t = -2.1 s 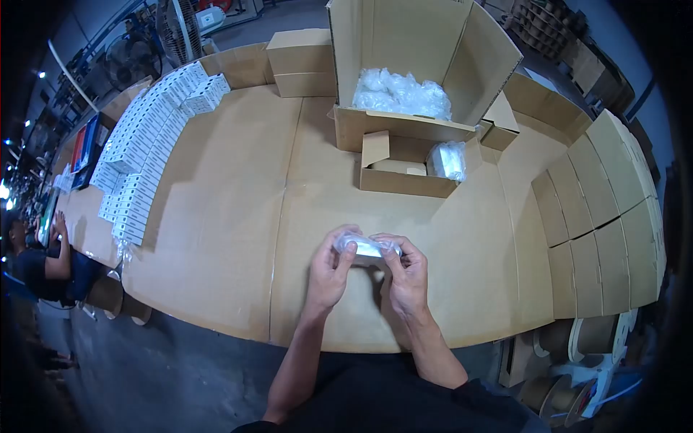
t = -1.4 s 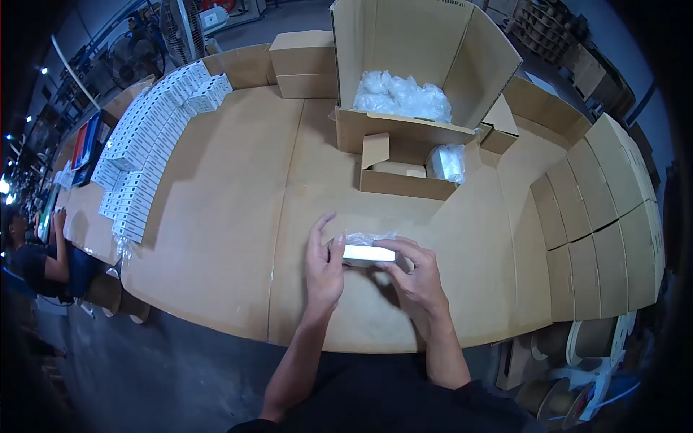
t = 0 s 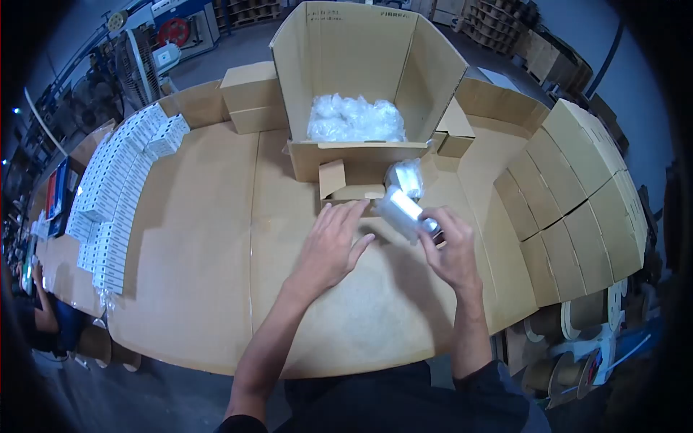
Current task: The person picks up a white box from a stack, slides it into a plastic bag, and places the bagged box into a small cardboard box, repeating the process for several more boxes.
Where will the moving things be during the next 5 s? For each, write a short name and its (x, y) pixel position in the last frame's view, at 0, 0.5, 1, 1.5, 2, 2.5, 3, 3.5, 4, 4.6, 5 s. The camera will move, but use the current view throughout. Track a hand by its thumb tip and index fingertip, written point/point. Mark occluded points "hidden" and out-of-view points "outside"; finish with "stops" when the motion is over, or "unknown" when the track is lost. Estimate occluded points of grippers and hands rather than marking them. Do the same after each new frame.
white box in clear plastic bag: (403, 213) (394, 170) (394, 175) stops
small white product box: hidden hidden hidden hidden hidden (150, 147) (153, 145) (147, 160) (314, 121) (415, 80) (411, 64)
clear plastic bag: hidden hidden hidden hidden hidden hidden hidden hidden hidden (359, 109) (372, 74)
left hand: (369, 239)/(363, 199) (369, 229)/(372, 200) (355, 234)/(371, 206) (352, 238)/(361, 202) (211, 244)/(201, 222) (159, 165)/(152, 147) (155, 155)/(153, 141) (150, 173)/(148, 162) (286, 157)/(286, 138) (357, 106)/(359, 100) (362, 65)/(355, 65)
right hand: (419, 230)/(420, 218) (401, 187)/(406, 178) (397, 187)/(403, 183) (400, 193)/(402, 183) (234, 209)/(222, 194) (177, 144)/(166, 125) (173, 139)/(168, 121) (175, 138)/(169, 119) (326, 139)/(314, 140) (409, 98)/(399, 83) (380, 79)/(392, 68)

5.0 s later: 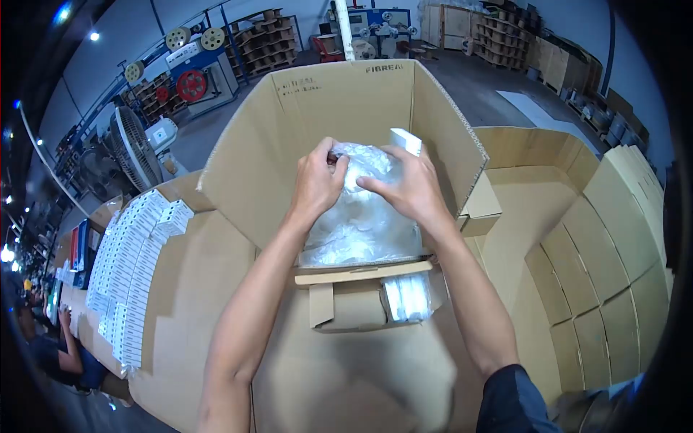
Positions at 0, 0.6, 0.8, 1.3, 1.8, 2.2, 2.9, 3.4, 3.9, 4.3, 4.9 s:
small white product box: (407, 148) (397, 165) (387, 159) (330, 348) outside (343, 423) (342, 424) (349, 417) (362, 420) outside outside
clear plastic bag: (360, 167) (334, 139) (327, 161) (308, 374) (296, 422) (312, 419) (323, 427) (317, 417) (321, 422) outside (331, 425)
left hand: (346, 156)/(338, 155) (296, 120)/(300, 121) (292, 129)/(294, 125) (261, 382)/(245, 354) (295, 422)/(284, 422) (283, 410)/(262, 408) (304, 412)/(294, 409) (303, 423)/(296, 404) outside/(315, 411) outside/(316, 418) (335, 432)/(322, 403)
right hand: (368, 177)/(386, 153) (368, 178)/(384, 172) (347, 192)/(367, 162) (333, 358)/(333, 349) outside/(330, 417) (338, 426)/(341, 426) outside/(350, 430) (347, 429)/(354, 428) (359, 431)/(360, 421) outside outside

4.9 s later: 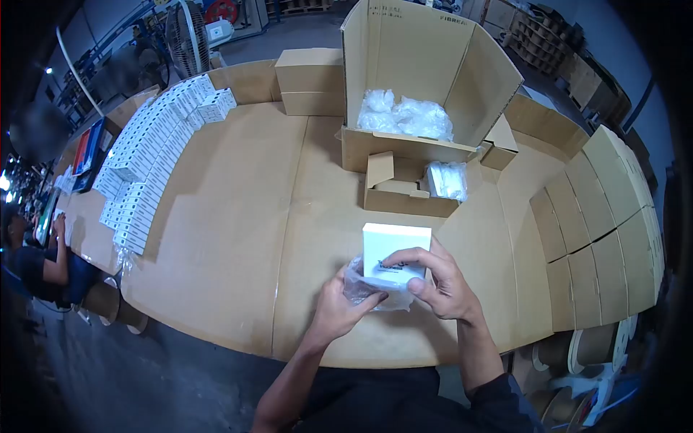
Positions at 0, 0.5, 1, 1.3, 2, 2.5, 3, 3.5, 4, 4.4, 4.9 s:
small white product box: (395, 253) (369, 259) (363, 250) (363, 251) (369, 263) (378, 269) (375, 268) (376, 276) (395, 267) (464, 217) (440, 169)
clear plastic bag: (378, 289) (368, 293) (363, 284) (359, 282) (368, 264) (377, 267) (375, 263) (376, 272) (394, 270) (461, 215) (440, 165)
left hand: (383, 295)/(371, 264) (355, 276)/(359, 262) (341, 262)/(350, 250) (338, 263)/(349, 249) (334, 252)/(355, 233) (361, 262)/(365, 253) (346, 256)/(355, 253) (344, 258)/(346, 247) (381, 267)/(381, 244) (419, 217)/(419, 188) (404, 231)/(422, 198)
right hand: (404, 286)/(390, 264) (392, 292)/(386, 247) (390, 272)/(399, 248) (393, 266)/(395, 259) (397, 258)/(396, 256) (409, 251)/(412, 253) (390, 289)/(383, 277) (391, 284)/(393, 267) (416, 279)/(418, 268) (479, 231)/(486, 224) (447, 188)/(453, 183)

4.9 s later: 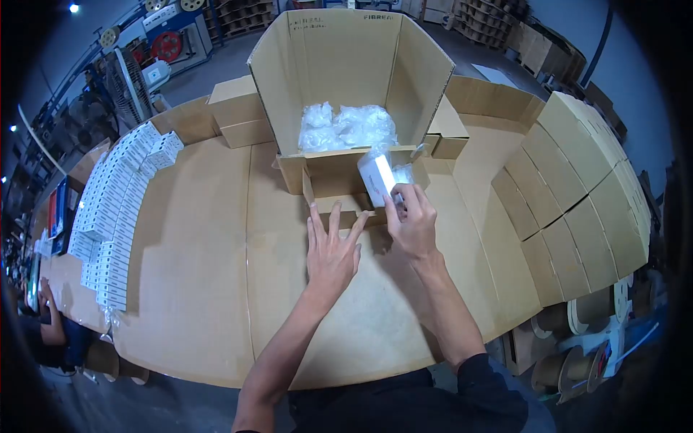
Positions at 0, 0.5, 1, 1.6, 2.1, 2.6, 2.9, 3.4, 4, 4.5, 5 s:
clear plastic bag: (378, 176) (372, 186) stops
small white product box: hidden hidden (160, 159) (160, 159) (161, 158) (162, 168) (178, 184) (378, 111) (398, 86) (372, 134) (339, 258)
clear plastic bag: hidden hidden hidden hidden hidden hidden hidden hidden (347, 111) (355, 140) (318, 306)
left hand: (356, 248)/(367, 213) (347, 247)/(364, 218) (322, 254)/(322, 228) (162, 192)/(152, 175) (157, 170)/(152, 153) (154, 180)/(149, 168) (170, 203)/(162, 189) (327, 123)/(321, 120) (351, 103)/(344, 103) (337, 122)/(340, 117) (274, 295)/(285, 292)
right hand: (389, 198)/(394, 192) (379, 197)/(385, 198) (354, 220)/(352, 192) (180, 175)/(175, 154) (168, 151)/(159, 131) (164, 154)/(157, 131) (175, 179)/(176, 165) (372, 117)/(361, 116) (395, 77)/(386, 77) (345, 158)/(353, 152) (343, 299)/(343, 284)

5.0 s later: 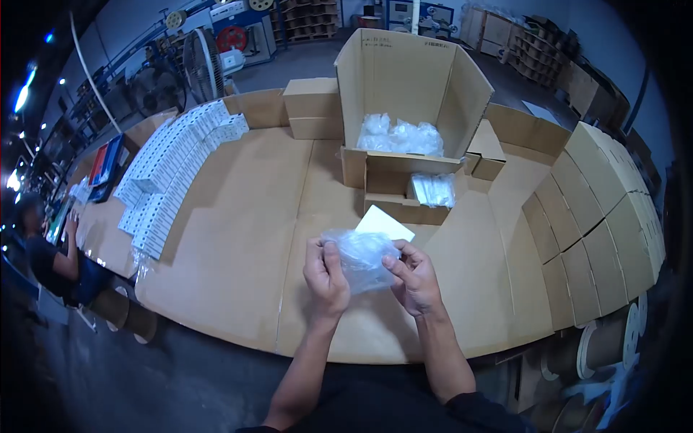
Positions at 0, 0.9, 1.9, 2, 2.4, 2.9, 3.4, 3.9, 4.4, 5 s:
small white product box: (383, 231) (392, 258) (403, 259) (415, 254) (373, 241) (391, 238) (371, 236) (356, 244) (351, 238) (343, 253)
clear plastic bag: (361, 261) (364, 262) (356, 262) (360, 264) (361, 278) (356, 268) (362, 277) (358, 276) (347, 268) (347, 277)
left hand: (327, 242)/(334, 245) (362, 261)/(348, 241) (371, 288)/(358, 258) (370, 287)/(358, 262) (364, 290)/(350, 264) (357, 283)/(342, 263) (362, 287)/(348, 266) (362, 282)/(346, 258) (358, 282)/(340, 252) (322, 260)/(332, 252)
right hand: (383, 257)/(385, 246) (369, 283)/(379, 275) (387, 281)/(390, 276) (399, 276)/(399, 270) (388, 267)/(372, 253) (404, 266)/(388, 263) (393, 252)/(382, 255) (383, 253)/(353, 239) (380, 254)/(351, 221) (366, 263)/(372, 252)

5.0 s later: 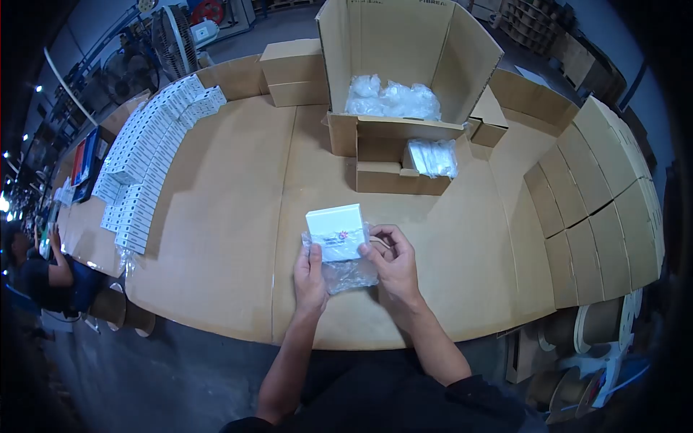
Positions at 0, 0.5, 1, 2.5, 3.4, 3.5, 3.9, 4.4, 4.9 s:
small white product box: (336, 233) (346, 246) (358, 251) (379, 238) (407, 152) (407, 152) stops
clear plastic bag: (342, 261) (346, 241) (359, 245) (377, 239) (407, 150) (407, 150) (406, 155) stops
left hand: (313, 243)/(324, 232) (306, 238)/(312, 216) (347, 245)/(347, 232) (361, 247)/(356, 221) (349, 206)/(358, 169) (348, 206)/(358, 169) (348, 205)/(357, 168) (263, 212)/(260, 198) (204, 149)/(199, 133)
right hand: (363, 245)/(369, 232) (378, 241)/(379, 237) (388, 228)/(394, 228) (403, 247)/(405, 236) (411, 168)/(416, 159) (412, 166)/(416, 159) (410, 170)/(412, 171) (303, 180)/(296, 164) (225, 124)/(220, 112)

